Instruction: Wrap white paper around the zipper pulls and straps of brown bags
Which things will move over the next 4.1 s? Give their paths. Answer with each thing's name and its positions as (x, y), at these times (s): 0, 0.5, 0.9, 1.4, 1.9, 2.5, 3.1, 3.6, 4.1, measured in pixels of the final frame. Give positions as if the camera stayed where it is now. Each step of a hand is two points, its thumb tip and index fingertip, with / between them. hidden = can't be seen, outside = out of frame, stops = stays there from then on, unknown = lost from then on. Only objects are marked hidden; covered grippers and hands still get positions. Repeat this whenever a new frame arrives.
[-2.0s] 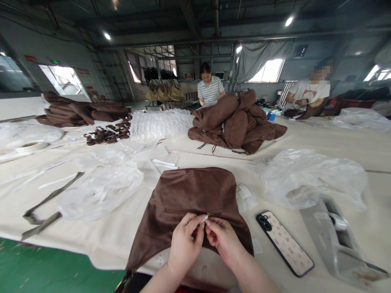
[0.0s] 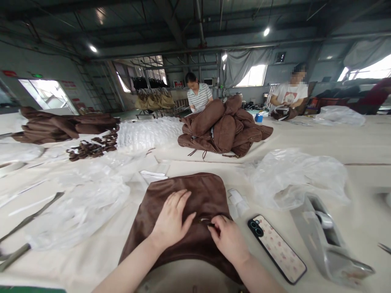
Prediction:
brown bag: (185, 215) (183, 215) (183, 217) (183, 219) (171, 226) (171, 226) (177, 220) stops
small white paper piece: hidden hidden hidden hidden (211, 246) (147, 274) (132, 258) (139, 235) (125, 236)
left hand: (192, 214)/(192, 196) (176, 213)/(173, 196) (175, 214)/(174, 197) (174, 213)/(173, 198) (191, 272)/(193, 261) (142, 272)/(144, 277) (134, 255)/(131, 261) (138, 234)/(138, 240) (129, 234)/(128, 239)
right hand: (212, 227)/(211, 228) (204, 224)/(202, 227) (211, 224)/(212, 226) (254, 255)/(246, 248) (210, 247)/(214, 240) (186, 268)/(189, 265) (215, 255)/(215, 240) (219, 264)/(212, 239) (214, 262)/(209, 244)

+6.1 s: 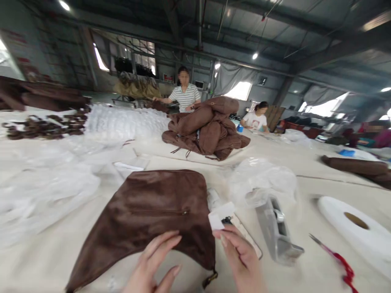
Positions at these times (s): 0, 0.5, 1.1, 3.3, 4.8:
brown bag: (156, 212) (156, 212) (143, 229) (159, 231) (173, 219)
white paper strip: (220, 218) outside hidden outside outside
right hand: (224, 240)/(215, 236) outside outside outside unknown

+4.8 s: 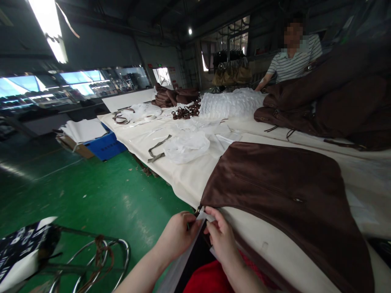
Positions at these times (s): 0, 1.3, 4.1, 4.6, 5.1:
white paper strip: (191, 244) (195, 235) hidden hidden (201, 222)
left hand: (200, 220)/(198, 233) (201, 205)/(201, 215) unknown

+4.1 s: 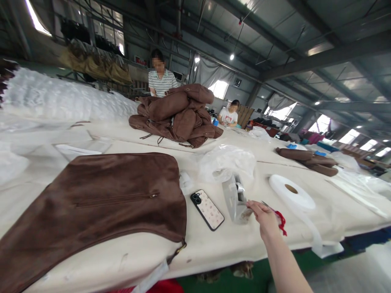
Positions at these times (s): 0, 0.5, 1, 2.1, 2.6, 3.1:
brown bag: hidden hidden (131, 197) (115, 204) (118, 202) (125, 203)
clear tape piece: hidden (249, 215) (122, 270) outside hidden hidden
right hand: (249, 203)/(248, 205) (252, 218)/(250, 221) (128, 272)/(129, 275) outside outside outside

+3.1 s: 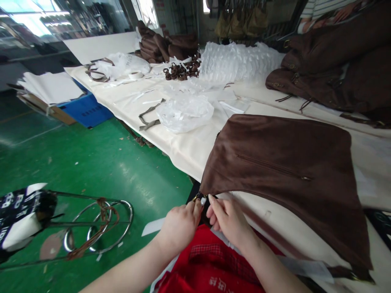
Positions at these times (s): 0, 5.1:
brown bag: (281, 165) (251, 151)

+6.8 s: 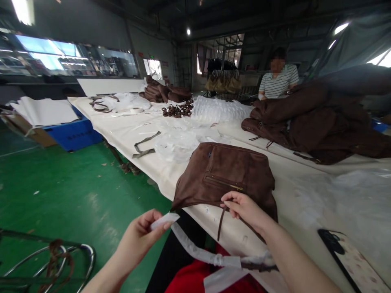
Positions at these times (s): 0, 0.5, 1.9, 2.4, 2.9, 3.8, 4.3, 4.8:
brown bag: (227, 179) (235, 174) (233, 175) (237, 175) (233, 179) (234, 177) (233, 177) (230, 177)
white paper strip: (165, 221) (202, 220) (212, 214) (213, 220) (217, 218) (216, 214) (219, 214) (219, 209)
left hand: (172, 223)/(163, 229) (205, 222)/(200, 231) (220, 214)/(213, 220) (231, 206)/(215, 212) (236, 202)/(224, 208) (237, 190)/(232, 196) (239, 186)/(236, 195) (237, 186)/(237, 193)
right hand: (225, 200)/(224, 202) (243, 192)/(242, 189) (232, 200)/(230, 196) (238, 196)/(228, 189) (245, 192)/(240, 188) (246, 193)/(241, 190) (245, 191)/(242, 193) (240, 189)/(236, 195)

